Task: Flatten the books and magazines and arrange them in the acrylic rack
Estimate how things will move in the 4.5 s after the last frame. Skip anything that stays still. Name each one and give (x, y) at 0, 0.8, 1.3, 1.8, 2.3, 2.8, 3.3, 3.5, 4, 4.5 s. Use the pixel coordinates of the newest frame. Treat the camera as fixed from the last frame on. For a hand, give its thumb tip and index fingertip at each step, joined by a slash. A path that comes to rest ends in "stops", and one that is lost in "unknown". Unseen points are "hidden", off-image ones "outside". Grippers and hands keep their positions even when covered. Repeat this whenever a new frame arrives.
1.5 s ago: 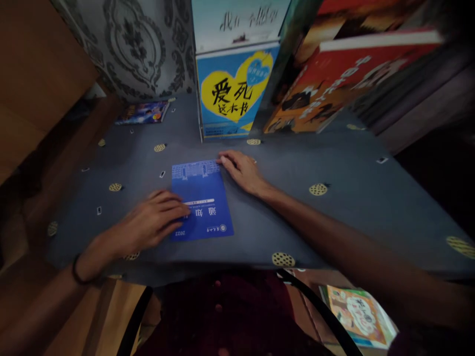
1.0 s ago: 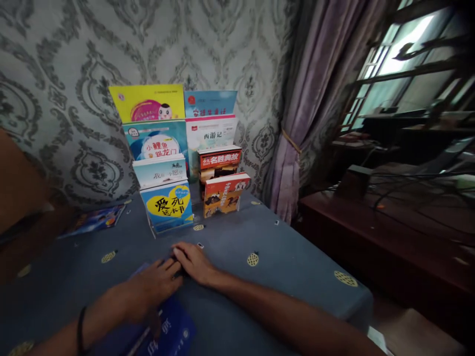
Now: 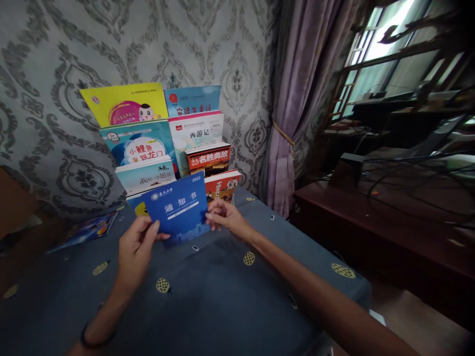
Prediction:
blue notice booklet: (178, 211) (216, 192) (212, 193) (212, 192) (213, 193) (213, 194) (216, 196) stops
left hand: (160, 220)/(155, 230) (197, 195)/(200, 201) (195, 197)/(195, 199) (195, 197)/(194, 196) (195, 199)/(193, 196) (196, 200)/(193, 199) (197, 203)/(194, 199) (196, 206)/(193, 198) (197, 206)/(193, 197) (198, 212)/(195, 200)
right hand: (204, 214)/(208, 211) (229, 190)/(229, 191) (231, 192)/(229, 186) (232, 192)/(227, 186) (232, 193)/(228, 189) (232, 193)/(229, 190) (233, 195)/(230, 192) stops

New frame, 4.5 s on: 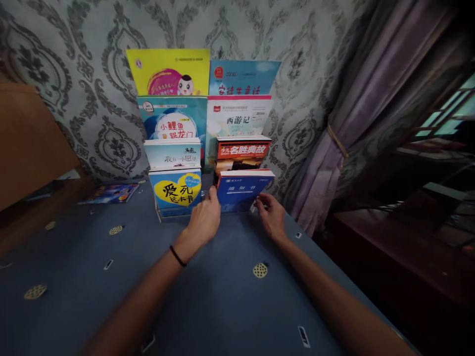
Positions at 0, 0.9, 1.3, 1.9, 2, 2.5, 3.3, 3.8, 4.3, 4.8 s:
purple illustrated paperback with brown back: (111, 194) (109, 191) (112, 191) (108, 224) (111, 236) (101, 260) (123, 263) (137, 287) stops
left hand: (216, 205)/(216, 192) (134, 200)/(134, 194) (137, 202)/(137, 197) (107, 250)/(129, 240) (101, 274)/(128, 257) (83, 318)/(117, 291) (98, 257)/(105, 241) (111, 249)/(122, 241) stops
right hand: (257, 197)/(256, 195) (252, 219)/(250, 216) unknown

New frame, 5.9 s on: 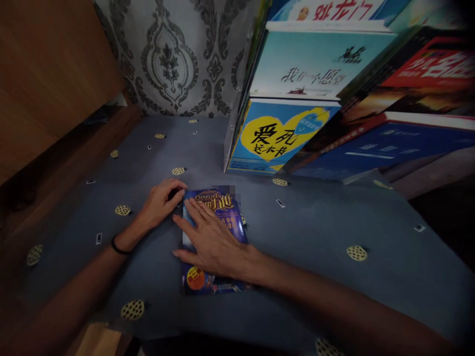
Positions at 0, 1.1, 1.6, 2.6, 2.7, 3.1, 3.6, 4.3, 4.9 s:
left hand: (184, 190)/(187, 191) (188, 194)/(188, 193) (187, 194)/(192, 192) (214, 197)/(216, 191) (218, 197)/(219, 192) (229, 198)/(234, 192) (227, 207)/(241, 209) (227, 229)/(245, 237) (233, 265)/(256, 266)
right hand: (175, 253)/(174, 218) (209, 212)/(193, 201) (228, 202)/(215, 193) (243, 184)/(232, 179) (244, 182)/(233, 179) (246, 181)/(232, 178) (245, 182)/(232, 180) (248, 184)/(232, 184) (247, 184)/(231, 185)

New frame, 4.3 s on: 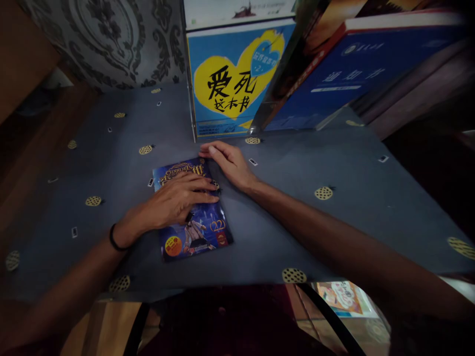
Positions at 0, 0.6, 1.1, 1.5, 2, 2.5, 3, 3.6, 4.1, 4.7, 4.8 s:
left hand: (198, 197)/(217, 200) (206, 227)/(228, 224) (208, 249)/(235, 242) (215, 262)/(229, 243) (196, 276)/(211, 252) (168, 279)/(187, 256) (153, 268)/(171, 250) (155, 179)/(164, 173) (151, 176)/(162, 171) stops
right hand: (207, 146)/(197, 151) (206, 147)/(197, 153) (205, 149)/(196, 155) (202, 154)/(195, 156) (200, 156)/(194, 157) (199, 157)/(194, 157) (200, 157)/(193, 157) (201, 157)/(193, 157) (161, 200)/(155, 180) (169, 196)/(171, 171) (177, 191)/(178, 168)

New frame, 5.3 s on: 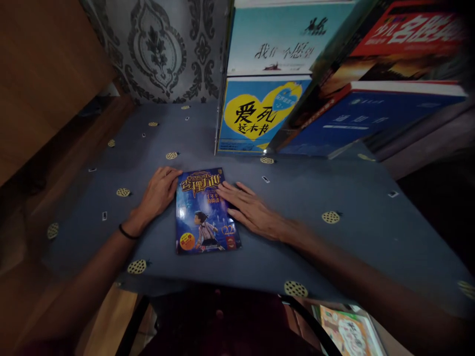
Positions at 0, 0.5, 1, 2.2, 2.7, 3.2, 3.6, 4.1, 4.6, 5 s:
purple illustrated paperback with brown back: (205, 208) (204, 209) (207, 211) (213, 201) (222, 196) (226, 200) (241, 212) (229, 209) stops
left hand: (178, 177)/(185, 174) (190, 193)/(198, 185) (188, 243)/(205, 236) (195, 190)/(193, 178) (218, 192)/(209, 183) (215, 201)/(213, 191) (211, 200)/(230, 187) (194, 201)/(222, 192) (194, 195)/(206, 187) (194, 195)/(208, 185)
right hand: (226, 210)/(212, 191) (246, 264)/(223, 252) (251, 266)/(233, 262) (230, 218)/(234, 181) (246, 203)/(245, 179) (245, 208)/(243, 190) (254, 190)/(238, 177) (251, 193)/(233, 188) (226, 188)/(210, 185) (207, 181)/(194, 178)

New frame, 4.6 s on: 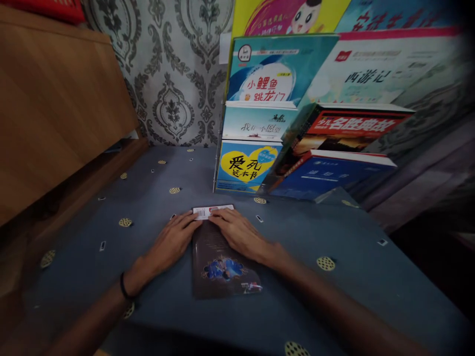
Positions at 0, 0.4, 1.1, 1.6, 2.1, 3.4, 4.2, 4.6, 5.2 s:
left hand: (191, 230)/(203, 222) (191, 230)/(205, 220) (190, 229)/(202, 223) (197, 228)/(201, 217) (222, 224)/(228, 212) (237, 239)/(245, 234) (247, 279)/(258, 271) (249, 292)/(259, 282) (247, 306)/(261, 292)
right hand: (221, 225)/(207, 221) (205, 216)/(193, 212) (227, 215)/(217, 214) (237, 211)/(228, 207) (241, 210)/(227, 206) (244, 212)/(228, 206) (242, 209)/(227, 207) stops

